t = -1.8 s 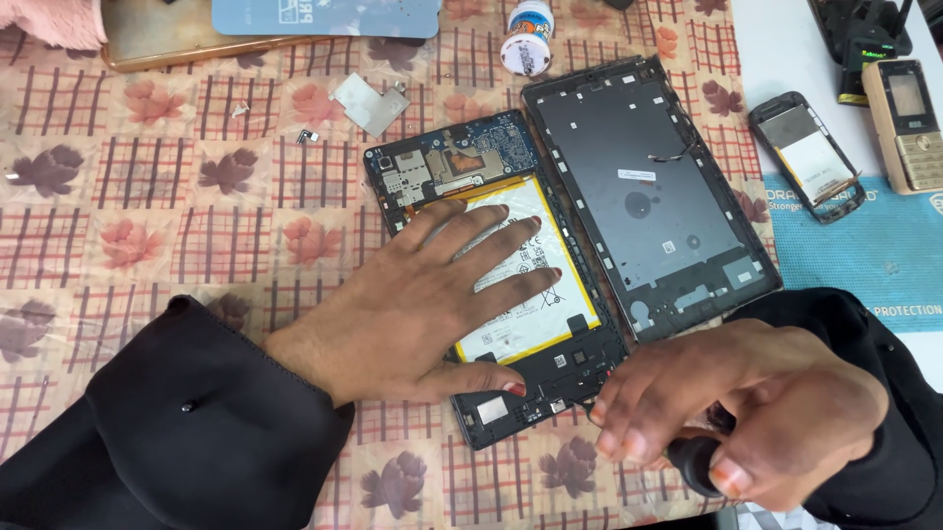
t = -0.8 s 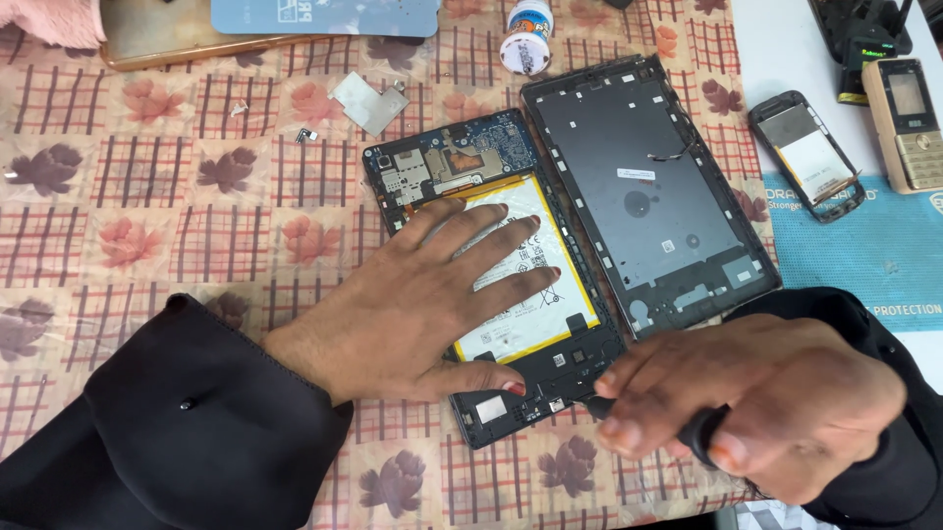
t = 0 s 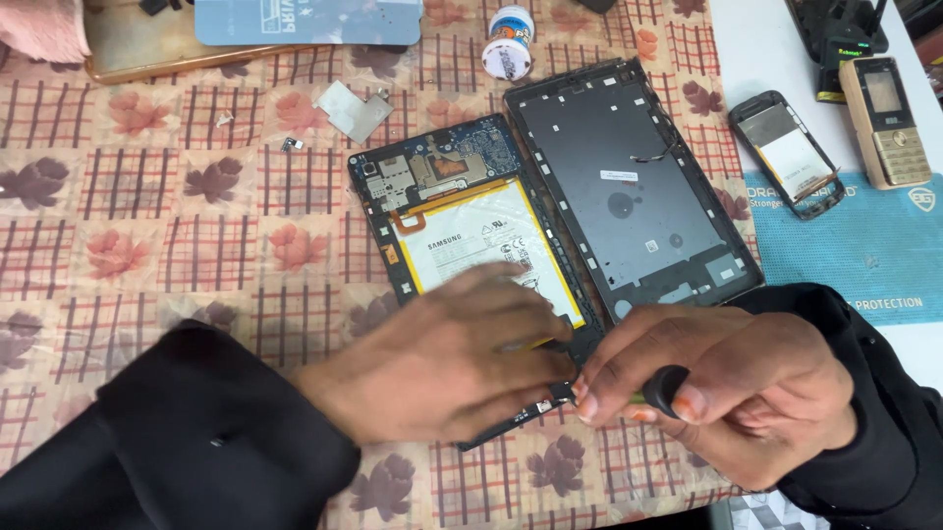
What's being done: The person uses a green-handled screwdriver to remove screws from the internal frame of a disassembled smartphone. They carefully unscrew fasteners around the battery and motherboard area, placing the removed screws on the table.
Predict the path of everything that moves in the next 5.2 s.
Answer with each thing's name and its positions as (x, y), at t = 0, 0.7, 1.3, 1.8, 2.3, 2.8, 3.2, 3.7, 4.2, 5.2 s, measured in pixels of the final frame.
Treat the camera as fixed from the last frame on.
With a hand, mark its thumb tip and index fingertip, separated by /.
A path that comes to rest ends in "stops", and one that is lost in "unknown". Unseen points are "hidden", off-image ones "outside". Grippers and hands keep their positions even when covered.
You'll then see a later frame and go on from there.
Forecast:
green and black screwdriver: (634, 395) (680, 388) (798, 309) (814, 233) (627, 366) (607, 381) (613, 397) (615, 403) (615, 395) (630, 466)
left hand: (534, 405)/(553, 376) (551, 424)/(556, 397) (587, 334)/(578, 313) (614, 256)/(611, 237) (493, 360)/(514, 264) (491, 356)/(514, 274) stops
right hand: (659, 407)/(674, 401) (694, 403)/(757, 372) (787, 313)/(817, 293) (808, 241)/(869, 215) (636, 404)/(679, 329) (618, 420)/(648, 354) (627, 439)/(663, 377) (627, 449)/(671, 383) (624, 439)/(657, 374) (698, 512)/(685, 467)

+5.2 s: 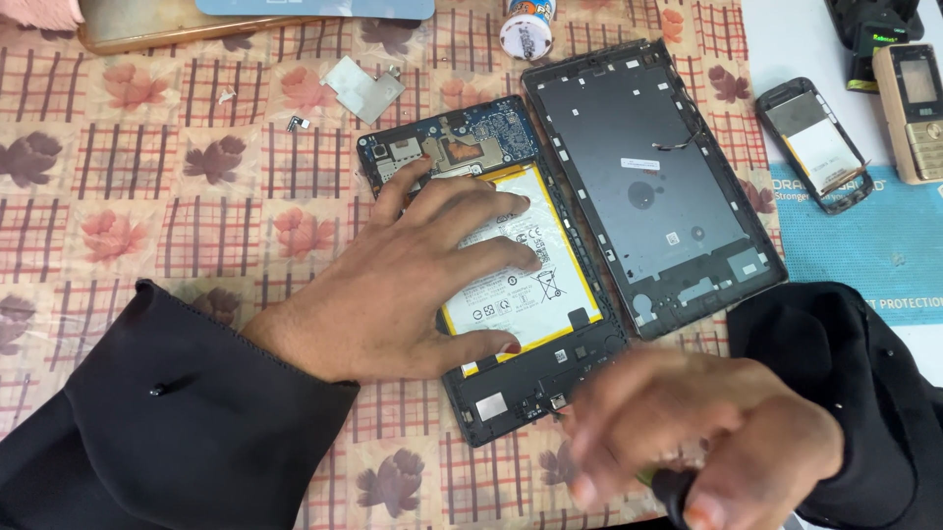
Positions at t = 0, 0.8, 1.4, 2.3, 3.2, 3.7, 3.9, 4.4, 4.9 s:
green and black screwdriver: (648, 474) (658, 429) (644, 458) (686, 405) (781, 285) (799, 238) (784, 241) (785, 247) (651, 353)
left hand: (504, 350)/(527, 267) (503, 350)/(528, 270) (518, 408)/(544, 360) (528, 431)/(537, 410) (544, 347)/(564, 276) (635, 247)/(639, 216) (629, 252)/(638, 214) (609, 239)/(647, 192) (497, 269)/(523, 215)
right hand: (720, 524)/(708, 479) (701, 463)/(724, 432) (635, 488)/(720, 440) (664, 437)/(762, 373) (781, 287)/(859, 250) (802, 248)/(936, 200) (794, 243)/outside (787, 247)/outside (637, 376)/(746, 292)

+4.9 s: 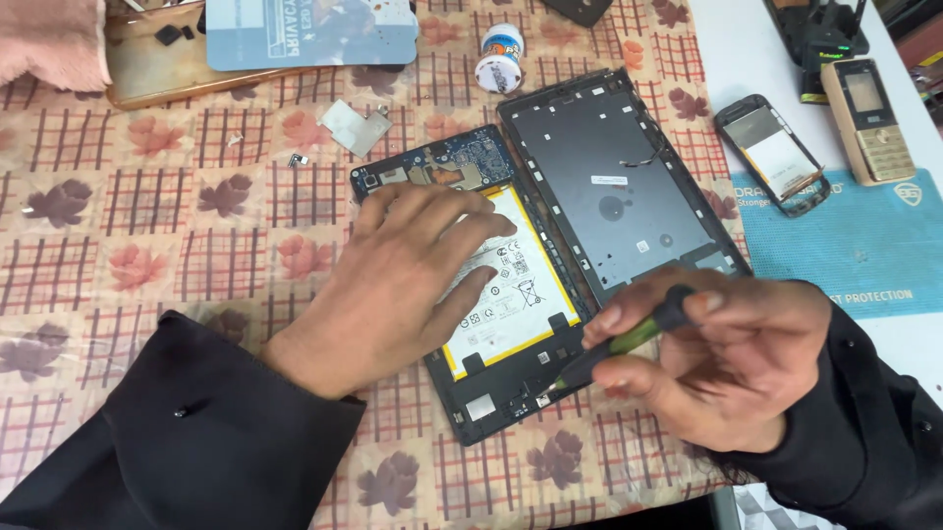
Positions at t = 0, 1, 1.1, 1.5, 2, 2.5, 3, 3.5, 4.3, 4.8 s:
green and black screwdriver: (619, 344) (485, 354) (486, 359) (485, 360) (464, 412) (479, 387) (478, 382) (468, 392) (479, 389) (476, 375)
left hand: (482, 277)/(502, 226) (442, 226)/(444, 178) (442, 228)/(443, 179) (442, 224)/(443, 179) (443, 226)/(444, 178) stops
right hand: (612, 368)/(695, 282) (474, 401)/(500, 330) (472, 405)/(498, 335) (472, 408)/(501, 340) (487, 422)/(468, 419) (484, 413)/(497, 384) (471, 416)/(488, 383) (461, 413)/(472, 394) (498, 408)/(489, 393) (480, 420)/(506, 361)

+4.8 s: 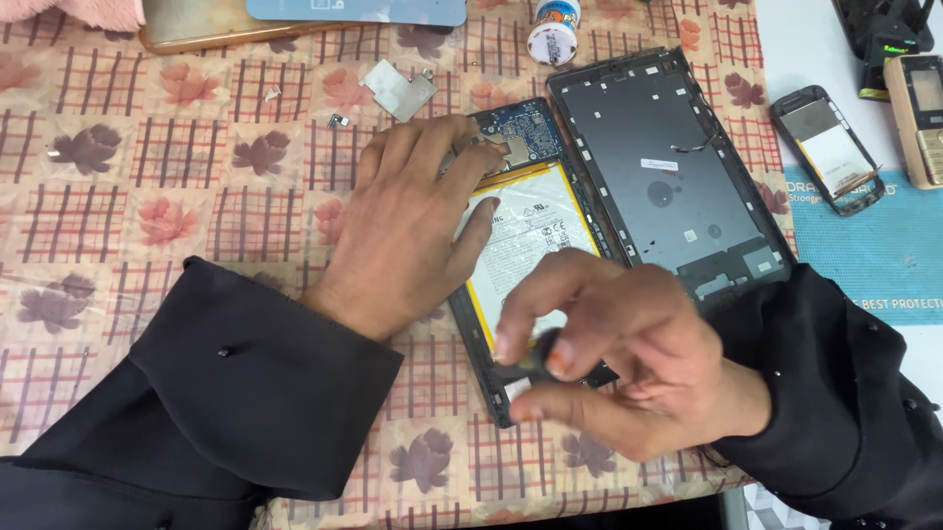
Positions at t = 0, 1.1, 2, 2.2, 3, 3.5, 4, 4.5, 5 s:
green and black screwdriver: (530, 358) (545, 370) (740, 96) (707, 109) (732, 90) (598, 352) (534, 390) (527, 421) (559, 440)
left hand: (485, 211)/(494, 158) (457, 372)/(480, 357) (490, 361)/(510, 334) (490, 354)/(508, 332) (491, 354)/(513, 326) (494, 318)/(520, 289) (515, 306)/(523, 278) stops
right hand: (527, 405)/(573, 344) (576, 392)/(589, 378) (759, 90)/(812, 14) (732, 115)/(789, 11) (716, 96)/(700, 102) (580, 408)/(596, 299) (517, 447)/(553, 347) (519, 446)/(536, 427) (565, 443)/(578, 457)

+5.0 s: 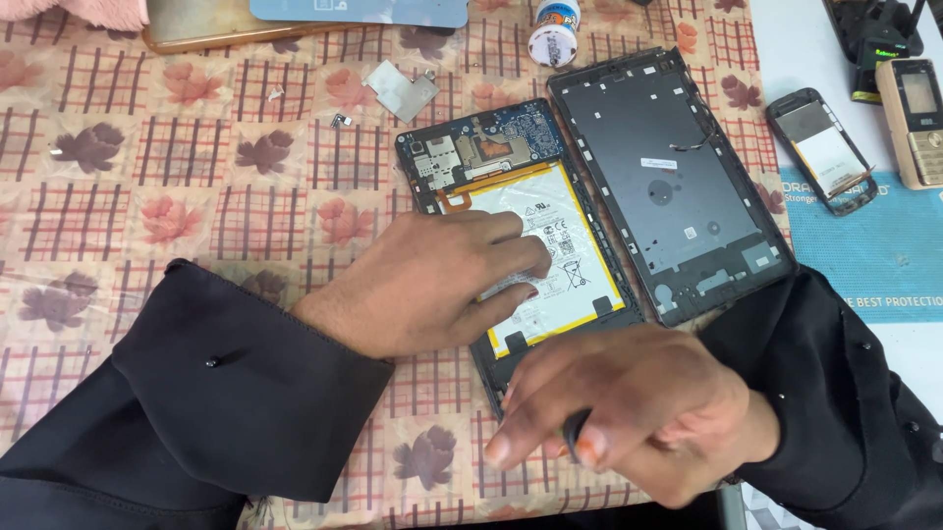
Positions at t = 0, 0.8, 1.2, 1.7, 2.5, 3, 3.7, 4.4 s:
green and black screwdriver: (567, 430) (553, 439) (583, 417) (570, 405) (677, 334) (797, 127) (798, 127) (762, 130)
left hand: (524, 299)/(529, 272) (480, 402)/(497, 381) (487, 422)/(496, 396) (494, 424)/(491, 388) (469, 435)/(472, 406) (482, 389)/(490, 360) (608, 285)/(600, 243) (590, 210)/(568, 194)
right hand: (572, 434)/(587, 445) (576, 482)/(614, 458) (583, 434)/(618, 426) (599, 394)/(604, 407) (719, 340)/(778, 290) (841, 136)/(886, 97) (833, 146)/(896, 85) (787, 137)/(835, 109)

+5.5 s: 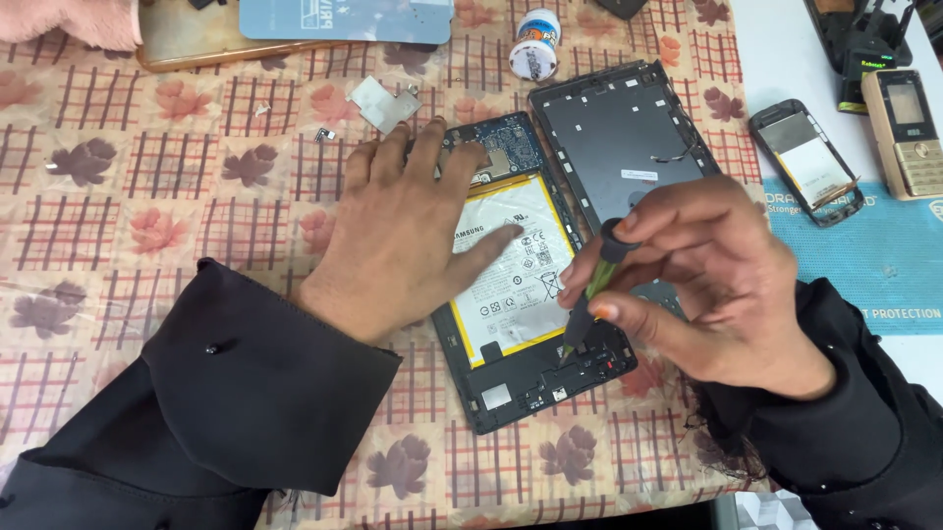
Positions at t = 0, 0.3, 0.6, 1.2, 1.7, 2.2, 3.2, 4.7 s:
green and black screwdriver: (594, 287) (575, 292) (550, 314) (558, 371) (631, 128) (604, 90) (588, 106) (603, 107)
opened Samsung device with exposed battery: (504, 271) (504, 272) (499, 289) (509, 321) (512, 332) (504, 335) stops
left hand: (511, 235)/(473, 147) (521, 313)/(493, 159) (520, 320)/(516, 172) (513, 328)/(506, 157) (468, 266)/(478, 122) (449, 242)/(478, 121) (446, 241)/(475, 120) (422, 182)/(467, 121)
right hand: (603, 302)/(627, 229) (589, 327)/(600, 231) (562, 347)/(574, 245) (565, 412)/(574, 332) (607, 154)/(704, 74) (589, 117)/(665, 28) (562, 130)/(641, 43) (589, 134)/(656, 44)

